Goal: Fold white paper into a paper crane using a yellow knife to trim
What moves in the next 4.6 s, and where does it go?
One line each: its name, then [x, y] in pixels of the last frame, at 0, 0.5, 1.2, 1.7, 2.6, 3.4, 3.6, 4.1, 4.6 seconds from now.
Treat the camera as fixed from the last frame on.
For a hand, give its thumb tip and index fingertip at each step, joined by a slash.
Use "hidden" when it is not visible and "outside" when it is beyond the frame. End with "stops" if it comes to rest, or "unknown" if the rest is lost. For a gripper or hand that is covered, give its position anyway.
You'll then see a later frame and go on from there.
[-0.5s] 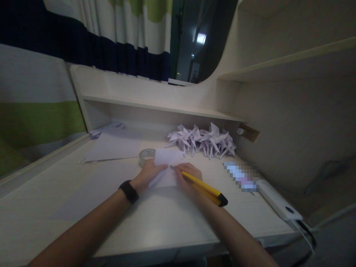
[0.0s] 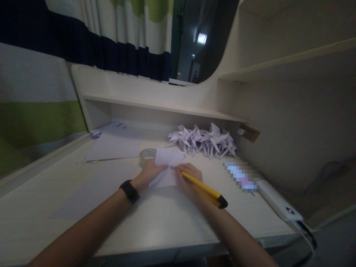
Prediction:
yellow utility knife: [202, 188] [200, 191] [199, 191] [198, 195] [192, 202] [198, 193] [204, 183] [191, 197] [205, 172]
left hand: [170, 165]/[169, 159] [171, 165]/[169, 159] [170, 166]/[169, 159] [169, 166]/[170, 161] [168, 164]/[167, 164] [169, 165]/[168, 167] [169, 164]/[169, 168] [167, 163]/[165, 166] [169, 163]/[172, 161]
right hand: [178, 172]/[174, 170] [177, 174]/[172, 172] [176, 176]/[172, 174] [176, 177]/[172, 176] [172, 184]/[171, 174] [175, 176]/[175, 172] [178, 169]/[176, 172] [172, 180]/[171, 173] [184, 161]/[178, 166]

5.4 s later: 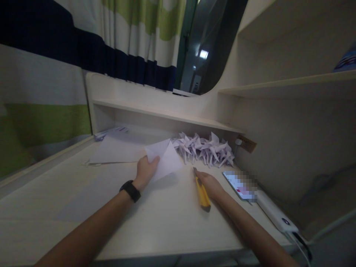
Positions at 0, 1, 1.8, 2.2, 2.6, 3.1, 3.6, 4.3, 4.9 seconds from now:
creased white paper square: [164, 159] [174, 173] [170, 184] [165, 189] stops
small thin stick: hidden hidden hidden hidden hidden [80, 145] [133, 162] [176, 173] hidden
left hand: [158, 156]/[157, 156] [171, 168]/[171, 166] [140, 151]/[141, 150] [79, 158]/[81, 156] [85, 164]/[86, 163] [77, 154]/[75, 152] [128, 163]/[118, 162] [179, 171]/[172, 172] [175, 172]/[171, 182]
right hand: [200, 180]/[194, 172] [193, 163]/[193, 157] [174, 177]/[180, 163] [175, 175]/[178, 165] [176, 176]/[176, 170] [179, 173]/[179, 167] [175, 176]/[172, 167] [178, 176]/[177, 175] [175, 175]/[174, 174]

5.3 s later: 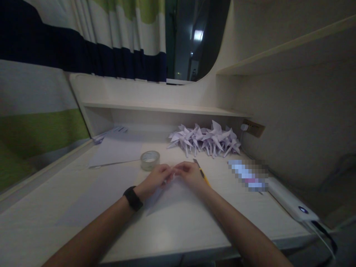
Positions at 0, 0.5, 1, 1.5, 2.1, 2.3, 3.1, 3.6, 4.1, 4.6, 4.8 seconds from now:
creased white paper square: [168, 185] [168, 185] [168, 185] [168, 186] [166, 179] [166, 178] [166, 179] [170, 187] [171, 186] stops
small thin stick: hidden hidden hidden hidden [186, 156] [184, 159] [181, 170] hidden hidden hidden hidden
left hand: [175, 167]/[172, 177] [173, 165]/[172, 178] [174, 167]/[171, 173] [175, 167]/[172, 173] [183, 197]/[182, 192] [184, 197]/[183, 192] [182, 190]/[179, 195] [178, 176]/[176, 177] [175, 175]/[173, 177] [174, 174]/[174, 176] [174, 174]/[177, 173]
right hand: [174, 170]/[174, 170] [174, 170]/[174, 170] [174, 169]/[174, 170] [174, 168]/[175, 170] [185, 159]/[188, 160] [183, 162]/[186, 161] [181, 168]/[183, 167] [178, 168]/[176, 167] [181, 172]/[175, 171] [181, 174]/[178, 175] [180, 176]/[178, 177]

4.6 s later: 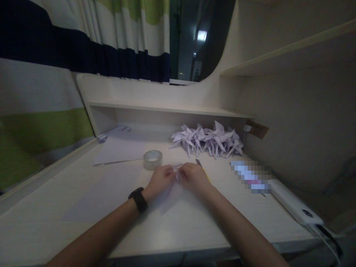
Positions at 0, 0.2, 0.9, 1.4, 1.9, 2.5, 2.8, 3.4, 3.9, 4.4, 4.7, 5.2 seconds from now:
creased white paper square: [173, 185] [173, 184] [173, 182] [173, 182] [175, 181] [175, 181] [175, 181] [176, 181] [167, 191] [171, 191] [173, 195] [174, 189]
left hand: [177, 173]/[177, 176] [176, 173]/[179, 173] [175, 170]/[180, 169] [175, 169]/[180, 167] [174, 169]/[177, 168] [174, 169]/[177, 171] [176, 169]/[179, 171] [174, 164]/[177, 167] [171, 171]/[170, 169] [170, 173]/[167, 167] [168, 177]/[169, 168] [171, 171]/[173, 173]
right hand: [183, 174]/[180, 175] [182, 176]/[180, 177] [180, 174]/[178, 175] [178, 173]/[175, 171] [178, 174]/[176, 166] [178, 172]/[175, 167] [177, 170]/[176, 167] [178, 168]/[178, 166] [182, 189]/[179, 183] [184, 186]/[181, 181] [184, 184]/[181, 178] [182, 178]/[181, 174]

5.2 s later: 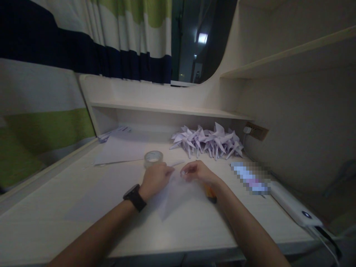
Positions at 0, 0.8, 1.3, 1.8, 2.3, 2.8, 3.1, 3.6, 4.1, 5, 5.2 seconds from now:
creased white paper square: [174, 189] [174, 187] [174, 187] [174, 187] [174, 184] [174, 182] stops
left hand: [171, 172]/[174, 174] [177, 174]/[179, 172] [177, 174]/[179, 173] [177, 173]/[178, 172] [176, 173]/[178, 172] [178, 171]/[179, 174] [178, 172]/[177, 165] [178, 172]/[177, 166] [176, 172]/[177, 164] [175, 171]/[173, 165] [176, 171]/[174, 165]
right hand: [183, 179]/[182, 174] [183, 181]/[182, 177] [183, 181]/[181, 177] [182, 180]/[182, 176] [182, 178]/[181, 174] [180, 177]/[179, 173] [180, 176]/[180, 172] [178, 176]/[180, 172] [177, 172]/[180, 170] stops

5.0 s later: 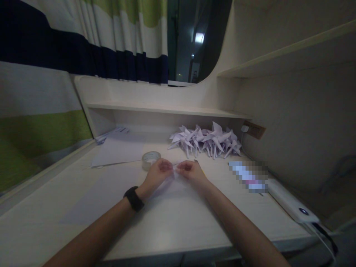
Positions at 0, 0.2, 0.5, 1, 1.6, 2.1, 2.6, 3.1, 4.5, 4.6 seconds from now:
left hand: [173, 171]/[171, 166] [174, 171]/[171, 166] [172, 172]/[172, 165] [175, 170]/[173, 165] [174, 176]/[175, 174] [175, 177]/[174, 172] [177, 175]/[172, 169] [159, 161]/[158, 162] [171, 168]/[174, 171] [173, 167]/[174, 173]
right hand: [175, 170]/[177, 169] [175, 171]/[178, 169] [175, 174]/[176, 170] [174, 172]/[176, 167] [175, 182]/[174, 175] [175, 184]/[177, 177] [174, 184]/[178, 178] [176, 182]/[179, 177] [184, 183]/[181, 181] [184, 183]/[180, 181]

